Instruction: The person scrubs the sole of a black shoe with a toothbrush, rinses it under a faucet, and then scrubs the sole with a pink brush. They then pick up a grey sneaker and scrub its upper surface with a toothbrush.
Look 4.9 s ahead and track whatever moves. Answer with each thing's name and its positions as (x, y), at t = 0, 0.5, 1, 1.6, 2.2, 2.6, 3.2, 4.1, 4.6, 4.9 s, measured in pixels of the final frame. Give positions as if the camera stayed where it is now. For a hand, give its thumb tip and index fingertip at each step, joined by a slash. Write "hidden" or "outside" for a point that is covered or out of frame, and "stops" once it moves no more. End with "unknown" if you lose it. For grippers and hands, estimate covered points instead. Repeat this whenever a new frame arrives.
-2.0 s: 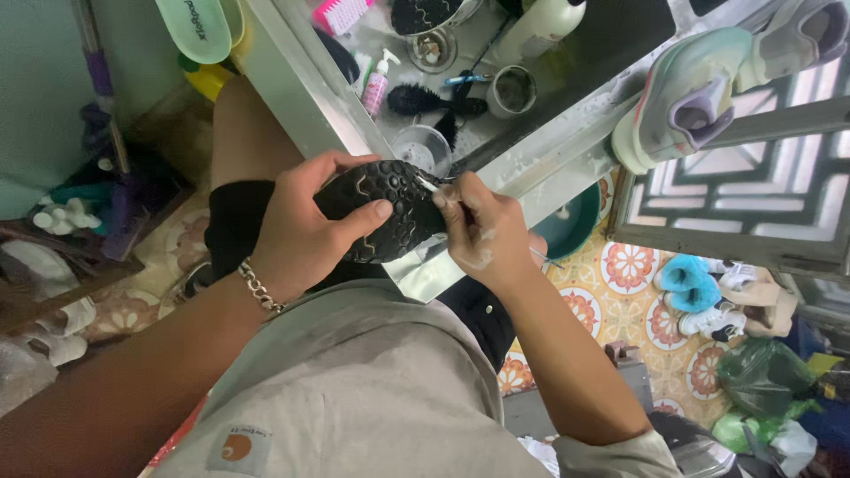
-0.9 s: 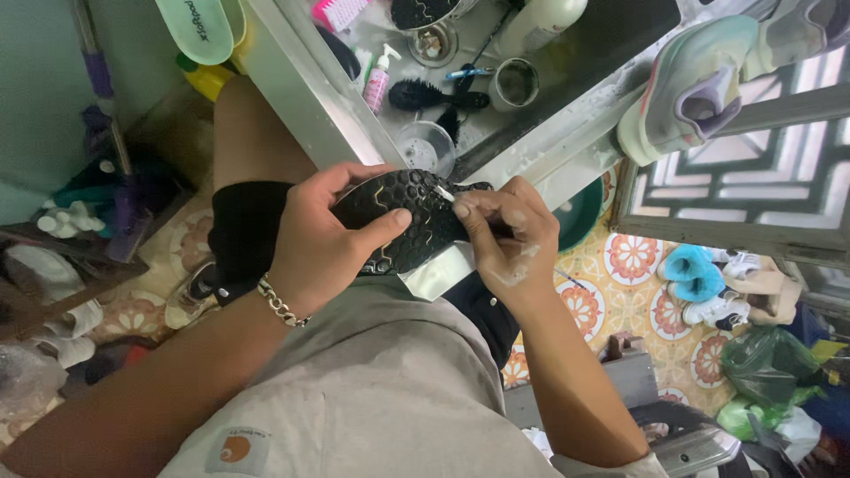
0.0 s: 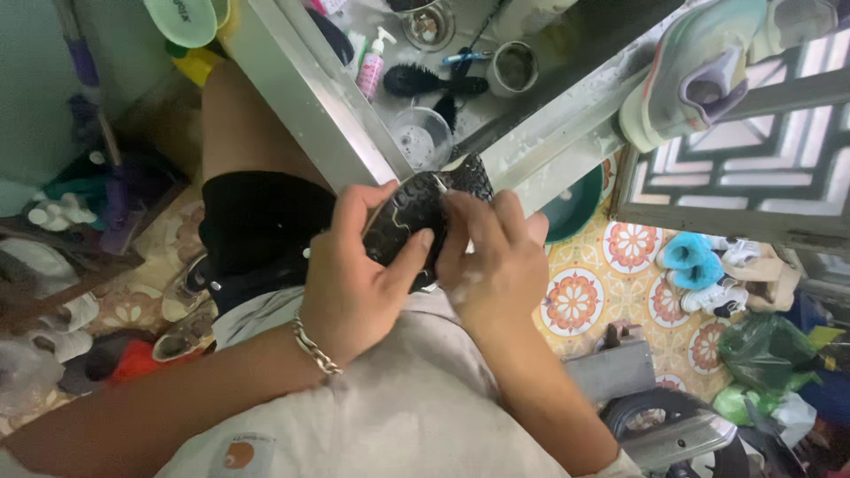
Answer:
black-soled shoe: (417, 219) (399, 207) (395, 211) (403, 214) (404, 215) (395, 212) (409, 210) (412, 205) stops
thin blue-handled brush with white tip: (444, 190) (429, 169) (419, 168) (450, 168) (437, 185) (431, 163) (458, 188) (475, 182) (459, 184) (452, 184)
left hand: (424, 229)/(392, 189) (399, 212)/(377, 172) (400, 218)/(374, 180) (398, 222)/(380, 184) (401, 225)/(386, 183) (401, 220)/(382, 183) (399, 218)/(385, 171) (401, 209)/(399, 166) stops
right hand: (468, 206)/(449, 204) (450, 180)/(438, 175) (444, 170)/(430, 171) (469, 174)/(463, 181) (482, 182)/(450, 189) (451, 164)/(433, 161) (475, 190)/(469, 193) (484, 192)/(497, 175) (477, 186)/(475, 191) (501, 188)/(470, 193)

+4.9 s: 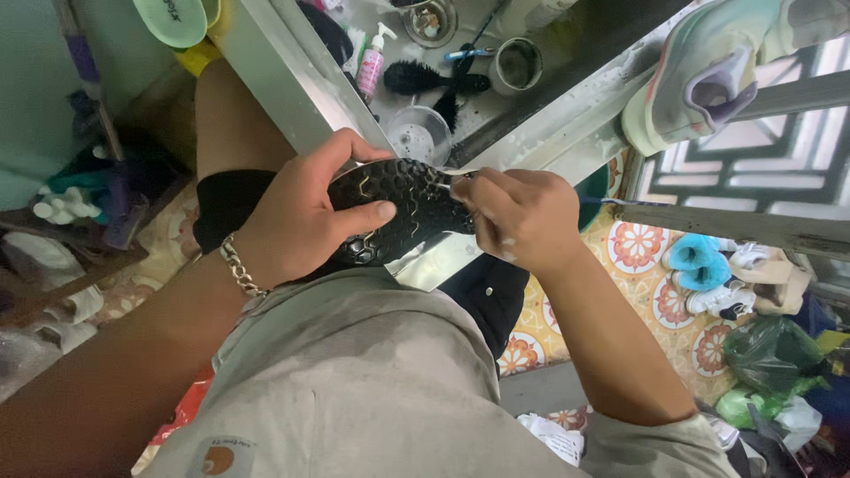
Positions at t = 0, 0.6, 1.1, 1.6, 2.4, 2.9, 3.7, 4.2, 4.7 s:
thin blue-handled brush with white tip: (448, 187) (438, 182) (437, 187) (445, 182) (437, 199) (437, 200) (435, 205) (442, 194) (443, 203)
left hand: (391, 209)/(388, 166) (392, 217)/(378, 180) (391, 217)/(380, 181) (389, 227)/(378, 185) (395, 218)/(382, 179) (397, 223)/(390, 187) (402, 223)/(390, 182) (410, 230)/(394, 183) (410, 229)/(394, 184)
right hand: (498, 193)/(466, 198) (456, 190)/(452, 196) (474, 191)/(448, 195) (453, 185)/(461, 200) (455, 203)/(451, 210) (468, 200)/(454, 211) (443, 199)/(457, 220) (444, 197)/(461, 216) (460, 214)/(454, 217)

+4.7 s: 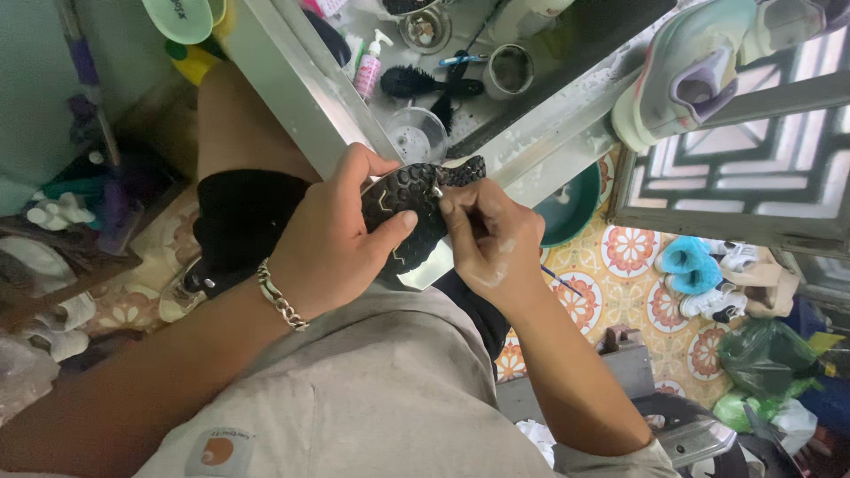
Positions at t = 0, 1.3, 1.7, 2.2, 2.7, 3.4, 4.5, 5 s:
black-soled shoe: (410, 203) (397, 189) (399, 199) (393, 201) (370, 192) (379, 177) (372, 177) (370, 175)
thin blue-handled brush with white tip: (440, 194) (448, 182) (438, 184) (432, 182) (383, 175) (423, 165) (407, 160) (401, 159)
left hand: (408, 219)/(392, 176) (377, 199)/(357, 166) (388, 213)/(366, 173) (379, 220)/(362, 180) (368, 207)/(361, 157) (374, 179)/(371, 133) (377, 170)/(372, 129) (364, 171)/(376, 123)
right hand: (457, 205)/(450, 208) (456, 188)/(459, 197) (449, 194)/(453, 203) (447, 196)/(438, 195) (400, 171)/(411, 190) (434, 162)/(433, 167) (416, 160)/(427, 174) (405, 159)/(424, 178)

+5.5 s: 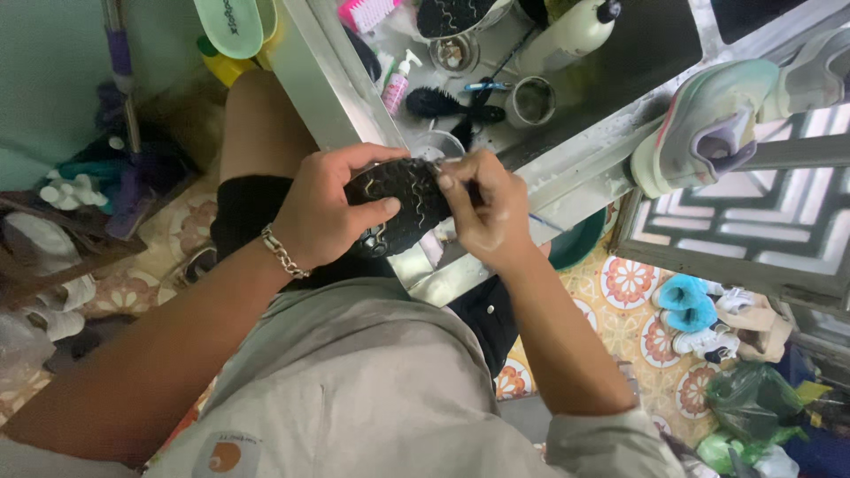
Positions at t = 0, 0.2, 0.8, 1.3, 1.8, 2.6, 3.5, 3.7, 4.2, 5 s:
black-soled shoe: (401, 200) (408, 202) (415, 213) (417, 213) (416, 220) (419, 220) (419, 212) (428, 212) (448, 211) (453, 198)
thin blue-handled brush with white tip: (442, 167) (472, 171) (521, 168) (546, 153) (552, 129) (540, 227) (547, 139) (498, 186) (450, 223) (454, 216)
left hand: (399, 203)/(406, 159) (400, 206)/(405, 159) (390, 224)/(394, 176) (388, 228)/(394, 181) (383, 237)/(391, 191) (386, 238)/(394, 192) (394, 235)/(397, 185) (422, 245)/(411, 186) (441, 251)/(436, 185) (428, 258)/(435, 195)
right hand: (446, 175)/(451, 175) (485, 171)/(470, 163) (523, 170)/(516, 166) (542, 142)/(531, 162) (552, 122)/(556, 95) (579, 127)/(556, 145) (545, 149)/(542, 127) (497, 196)/(511, 171) (454, 227)/(453, 233) (461, 225)/(458, 230)

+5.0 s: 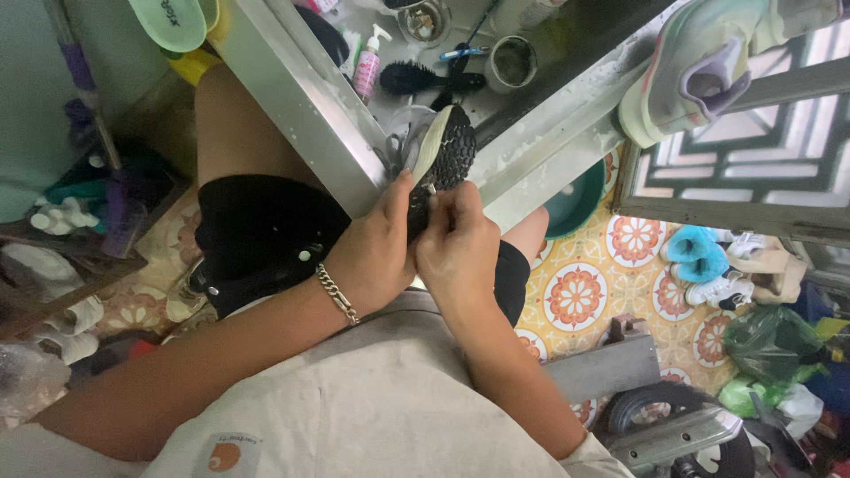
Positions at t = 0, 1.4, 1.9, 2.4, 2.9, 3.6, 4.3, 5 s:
black-soled shoe: (432, 173) (433, 174) (428, 178) (417, 183) (413, 182) (425, 175) (428, 176) (437, 157)
thin blue-handled brush with white tip: (433, 191) (477, 161) (431, 178) (415, 171) (408, 165) (445, 173) (470, 146) (441, 176)
left hand: (414, 238)/(413, 172) (435, 219)/(405, 177) (433, 220)/(407, 176) (421, 213)/(400, 169) (419, 210)/(394, 172) (425, 208)/(404, 156) (429, 211)/(404, 167) (433, 225)/(419, 160)
right hand: (442, 199)/(439, 205) (482, 170)/(482, 167) (439, 179)/(440, 184) (429, 166)/(437, 184) (432, 163)/(429, 174) (452, 181)/(452, 175) (480, 158)/(483, 160) (444, 186)/(452, 190)

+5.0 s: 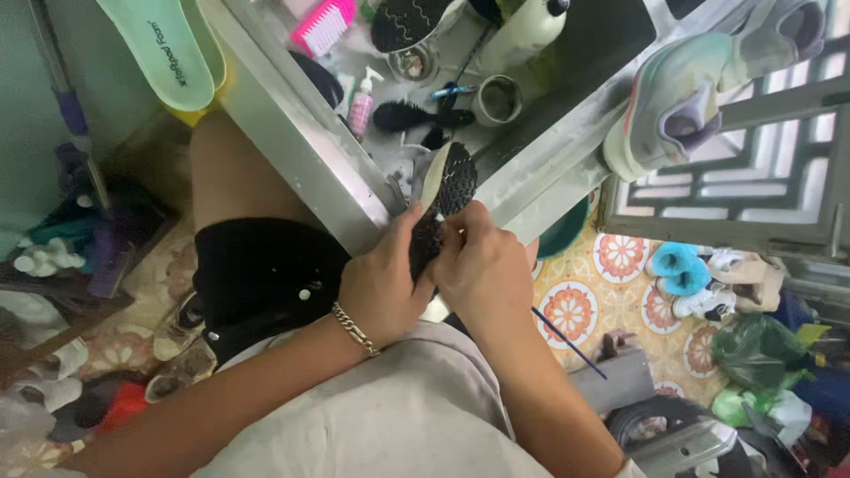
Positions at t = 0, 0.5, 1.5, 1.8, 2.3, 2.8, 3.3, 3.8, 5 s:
black-soled shoe: (438, 202) (440, 215) (433, 217) (430, 216) (433, 206) (435, 211) (429, 201) (436, 218) (449, 106)
thin blue-handled brush with white tip: (442, 219) (452, 203) (440, 207) (438, 207) (436, 214) (438, 218) (433, 205) (458, 203) (470, 179)
left hand: (437, 267)/(421, 205) (442, 263)/(421, 212) (439, 262)/(415, 212) (438, 262)/(412, 214) (431, 270)/(412, 215) (439, 260)/(415, 217) (421, 258)/(406, 209) (437, 257)/(411, 213) (452, 125)/(417, 93)
right hand: (446, 230)/(453, 232) (461, 212)/(462, 212) (444, 210)/(447, 208) (447, 212)/(445, 213) (443, 222)/(445, 227) (441, 224)/(443, 225) (441, 220)/(436, 222) (463, 207)/(461, 203) (491, 57)/(466, 82)

